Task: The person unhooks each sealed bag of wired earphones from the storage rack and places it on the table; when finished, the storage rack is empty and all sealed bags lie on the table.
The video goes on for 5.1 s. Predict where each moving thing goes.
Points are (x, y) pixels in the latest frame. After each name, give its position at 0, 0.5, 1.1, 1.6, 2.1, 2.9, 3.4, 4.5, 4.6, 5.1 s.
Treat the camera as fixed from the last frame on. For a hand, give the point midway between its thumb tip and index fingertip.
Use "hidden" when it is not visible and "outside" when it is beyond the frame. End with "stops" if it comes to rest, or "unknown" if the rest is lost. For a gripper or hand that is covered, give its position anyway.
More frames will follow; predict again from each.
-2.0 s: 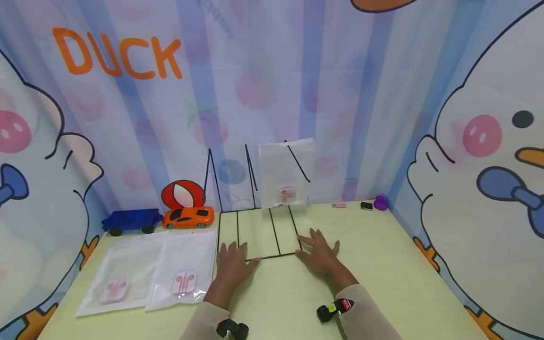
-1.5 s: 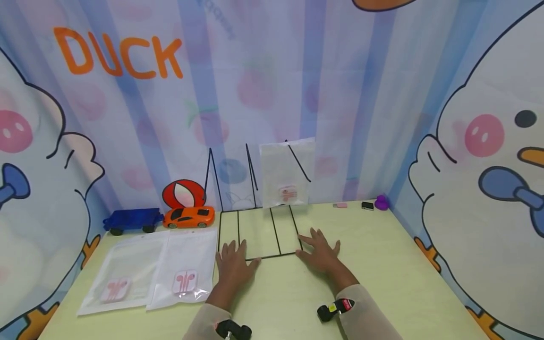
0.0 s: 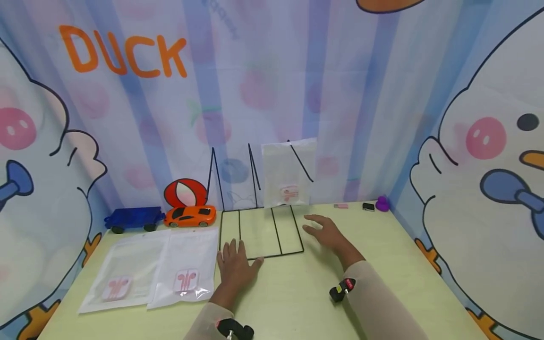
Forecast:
white sealed bag with pink earphones: (288, 175) (288, 175) (289, 175) (290, 175) (292, 179) (298, 193) (302, 202) (311, 217) (311, 217) (314, 223)
right hand: (301, 217) (302, 195) (294, 197) (291, 201) (297, 202) (305, 216) (309, 224) (317, 240) (317, 240) (320, 245)

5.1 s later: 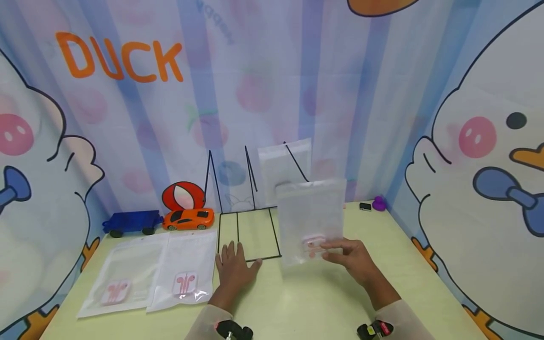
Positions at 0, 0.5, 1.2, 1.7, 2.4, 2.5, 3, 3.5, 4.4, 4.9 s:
white sealed bag with pink earphones: (311, 223) (323, 230) (334, 233) (330, 247) (330, 249) (330, 249) (331, 250) (325, 250) stops
right hand: (318, 245) (330, 251) (340, 249) (337, 253) (339, 256) (339, 256) (343, 257) (344, 251) (322, 220) (313, 199)

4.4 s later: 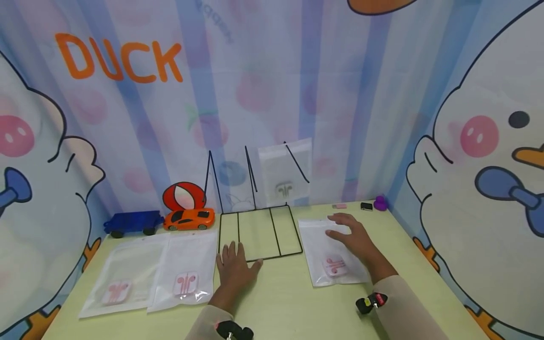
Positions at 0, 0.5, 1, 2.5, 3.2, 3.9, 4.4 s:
white sealed bag with black earphones: (285, 173) (285, 173) (285, 173) (286, 176) (286, 179) (286, 182) (292, 187)
right hand: (323, 220) (314, 199) (310, 188) (289, 200) (289, 204) (289, 208) (294, 211)

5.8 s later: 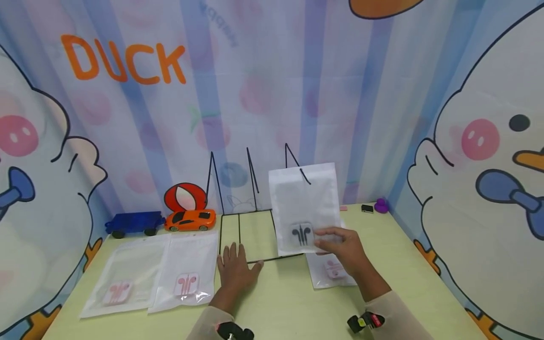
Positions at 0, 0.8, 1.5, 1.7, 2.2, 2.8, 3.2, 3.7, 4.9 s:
white sealed bag with black earphones: (306, 209) (313, 220) (316, 226) (320, 229) (341, 232) (358, 235) (374, 239) (383, 243) (384, 248)
right hand: (312, 232) (318, 244) (324, 251) (327, 253) (347, 251) (363, 249) (377, 248) (386, 249) (393, 249)

